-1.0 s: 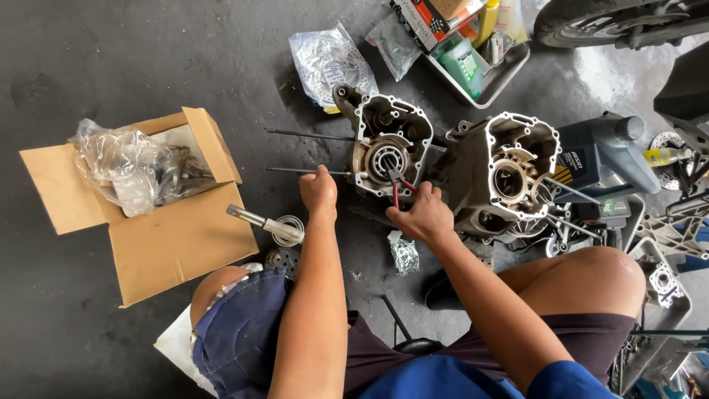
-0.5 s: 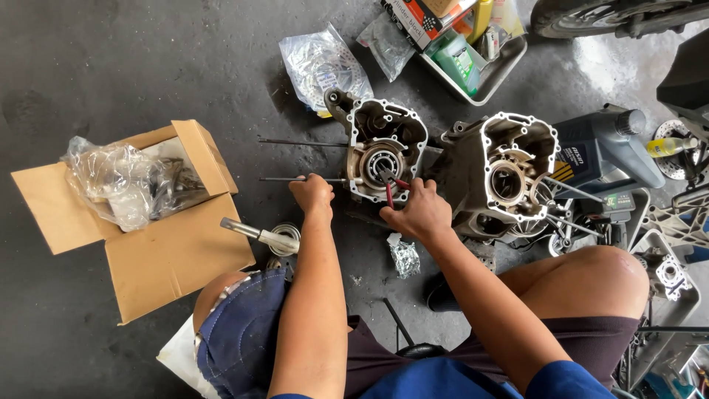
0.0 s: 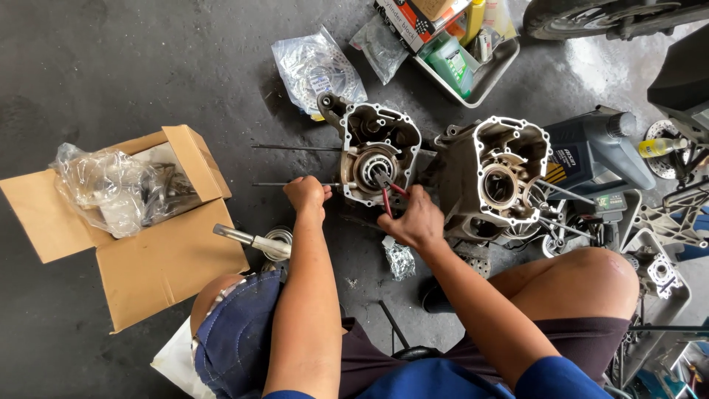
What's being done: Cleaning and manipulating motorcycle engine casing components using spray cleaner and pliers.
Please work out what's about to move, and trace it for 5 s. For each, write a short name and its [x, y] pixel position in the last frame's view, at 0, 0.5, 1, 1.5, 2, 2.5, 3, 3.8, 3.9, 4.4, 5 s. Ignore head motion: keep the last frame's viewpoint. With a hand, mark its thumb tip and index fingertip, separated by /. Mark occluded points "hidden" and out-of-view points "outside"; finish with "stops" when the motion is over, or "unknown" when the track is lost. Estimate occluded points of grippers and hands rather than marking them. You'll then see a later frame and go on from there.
red-handled pliers: [387, 190] [388, 191] [389, 198] [395, 199] [441, 225] [474, 243] [509, 210] [505, 199] stops
steel ball bearing: [377, 171] [380, 170] [378, 175] [384, 172] [428, 189] [456, 205] [420, 217] [411, 198] [414, 200] [391, 206] [379, 177]
left hand: [306, 183]/[303, 183] [308, 185]/[304, 186] [313, 193]/[290, 207] [322, 176]/[318, 177] [423, 207]/[422, 185] [450, 219]/[447, 210] [414, 219]/[411, 212] [407, 196]/[399, 192] [408, 194]/[399, 191] [390, 201]/[387, 198] [357, 138]/[333, 133]
right hand: [383, 219]/[408, 196] [382, 227]/[406, 210] [384, 231]/[401, 215] [391, 236]/[404, 219] [437, 271]/[449, 246] [470, 291]/[481, 266] [508, 236]/[530, 207] [463, 224]/[456, 199] [430, 239]/[421, 211] [395, 258]/[387, 208] [370, 219]/[379, 175]

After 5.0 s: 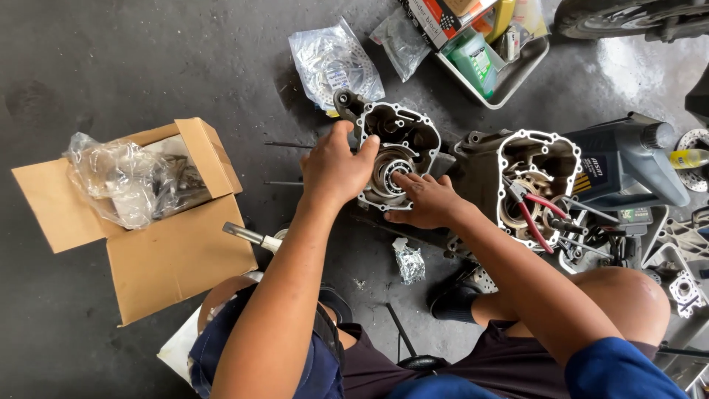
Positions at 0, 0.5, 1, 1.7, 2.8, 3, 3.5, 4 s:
left hand: [377, 136]/[351, 128] [375, 134]/[348, 117] [377, 135]/[350, 116] [378, 135]/[350, 115] [378, 169]/[336, 144] stops
right hand: [384, 219]/[395, 173] [372, 212]/[388, 172] [371, 209]/[388, 171] [369, 209]/[387, 171] [407, 178]/[425, 183] stops

